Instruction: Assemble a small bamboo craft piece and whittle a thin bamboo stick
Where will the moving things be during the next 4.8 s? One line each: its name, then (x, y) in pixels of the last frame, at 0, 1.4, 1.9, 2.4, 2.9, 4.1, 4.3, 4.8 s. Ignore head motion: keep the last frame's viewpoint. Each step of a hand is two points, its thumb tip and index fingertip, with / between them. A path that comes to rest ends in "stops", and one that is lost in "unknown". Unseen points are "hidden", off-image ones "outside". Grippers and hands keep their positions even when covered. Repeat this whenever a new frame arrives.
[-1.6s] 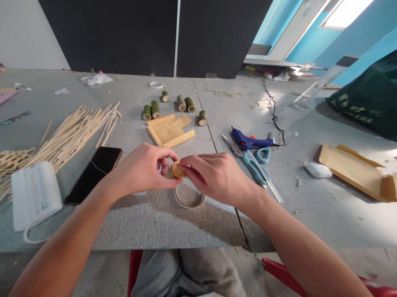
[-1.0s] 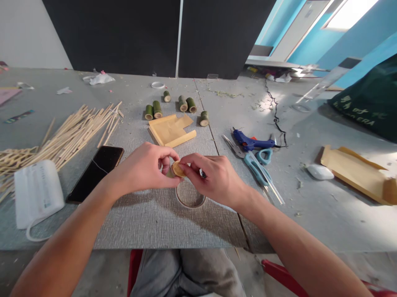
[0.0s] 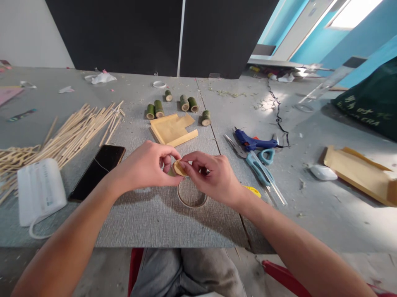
pale green bamboo tube: (176, 169) (180, 170) (167, 132) (168, 140) (166, 140) (184, 158) stops
round brown paper disc: (181, 167) (180, 158) hidden hidden hidden (184, 156) stops
left hand: (181, 178)/(181, 165) (184, 169)/(179, 156) (151, 108)/(154, 132) (163, 117)/(169, 136) (163, 119)/(174, 134) (185, 167)/(183, 151) (185, 168)/(185, 151) (182, 166)/(180, 152)
right hand: (183, 164)/(181, 164) (200, 155)/(189, 144) (188, 184)/(196, 140) (197, 180)/(203, 142) (199, 183)/(209, 147) (189, 169)/(186, 148) (190, 163)/(186, 151) (183, 157)/(179, 154)

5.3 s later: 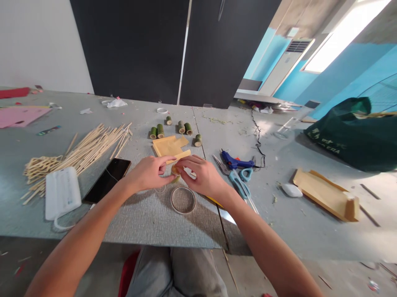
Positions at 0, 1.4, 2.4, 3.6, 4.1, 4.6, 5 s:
pale green bamboo tube: (176, 174) (176, 175) (185, 177) (180, 175) stops
round brown paper disc: (176, 170) (176, 169) (185, 165) (181, 168) stops
left hand: (175, 176)/(177, 161) (163, 169)/(165, 172) (173, 179)/(176, 186) (186, 157)/(190, 159) (186, 156)/(190, 157) stops
right hand: (181, 169)/(175, 170) (177, 165)/(176, 166) (184, 176)/(185, 147) (179, 175)/(187, 146) (188, 161)/(188, 159) (182, 163)/(179, 163) (181, 163)/(180, 166)

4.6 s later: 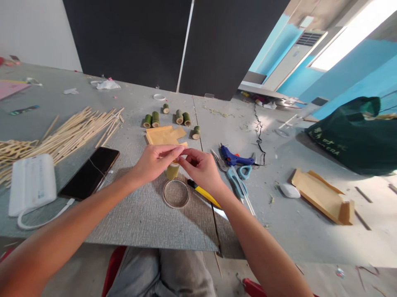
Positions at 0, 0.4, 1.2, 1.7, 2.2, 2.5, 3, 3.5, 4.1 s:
left hand: (183, 149)/(188, 147) (182, 148)/(188, 147) (179, 170)/(182, 154) (179, 168)/(181, 148) (181, 173)/(181, 150) (177, 174)/(178, 157) (174, 175)/(179, 162) (174, 174)/(177, 165) (171, 176)/(176, 166)
right hand: (176, 156)/(173, 156) (176, 156)/(174, 159) (181, 160)/(179, 161) (179, 158)/(177, 160) (180, 164)/(178, 166) (179, 167)/(178, 168) stops

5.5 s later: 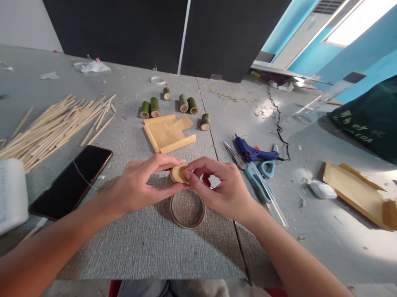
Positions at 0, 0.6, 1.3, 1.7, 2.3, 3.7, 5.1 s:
pale green bamboo tube: (177, 176) (175, 178) (176, 179) (176, 179) (176, 179) (176, 176) (175, 188)
left hand: (185, 186)/(184, 162) (184, 183)/(188, 173) (183, 183)/(189, 173) (184, 184)/(190, 174) (185, 184)/(191, 175) (185, 187)/(180, 161) (161, 175)/(183, 156)
right hand: (186, 174)/(185, 176) (187, 174)/(184, 176) (186, 173)/(184, 175) (187, 172)/(184, 174) (187, 172)/(185, 176) (190, 167)/(182, 172) (178, 186)/(179, 175)

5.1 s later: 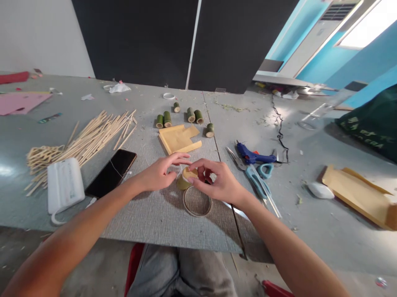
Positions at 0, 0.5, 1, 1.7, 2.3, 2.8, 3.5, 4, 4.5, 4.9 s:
pale green bamboo tube: (185, 180) (185, 179) (190, 178) (189, 188) (190, 179) (184, 175) stops
round brown paper disc: (190, 174) (190, 171) (198, 169) (194, 179) (196, 172) (189, 169) stops
left hand: (174, 172)/(191, 158) (177, 179)/(193, 161) (180, 177)/(189, 171) (184, 185)/(198, 174) (182, 169)/(187, 157) (182, 163)/(187, 156) (186, 161)/(190, 153) (185, 160)/(189, 153) (185, 165)/(187, 153) (185, 167)/(187, 153)
right hand: (188, 178)/(188, 171) (188, 179)/(189, 171) (196, 177)/(196, 164) (198, 187)/(192, 154) (196, 181)/(195, 149) (189, 179)/(191, 156) (189, 168)/(187, 164) (191, 167)/(188, 168) stops

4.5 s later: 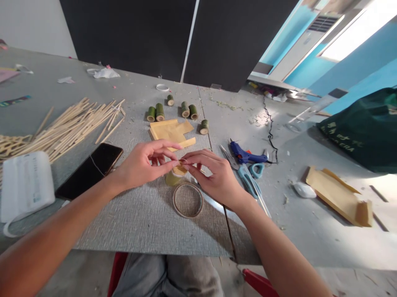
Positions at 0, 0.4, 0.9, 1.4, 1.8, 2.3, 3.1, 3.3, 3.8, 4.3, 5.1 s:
right hand: (186, 165)/(183, 167) (184, 164)/(181, 166) (183, 163)/(181, 167) (185, 164)/(180, 167) (188, 167)/(180, 169) (189, 165)/(182, 169) (190, 165)/(184, 168) (190, 165)/(184, 167) (193, 167)/(183, 168) stops

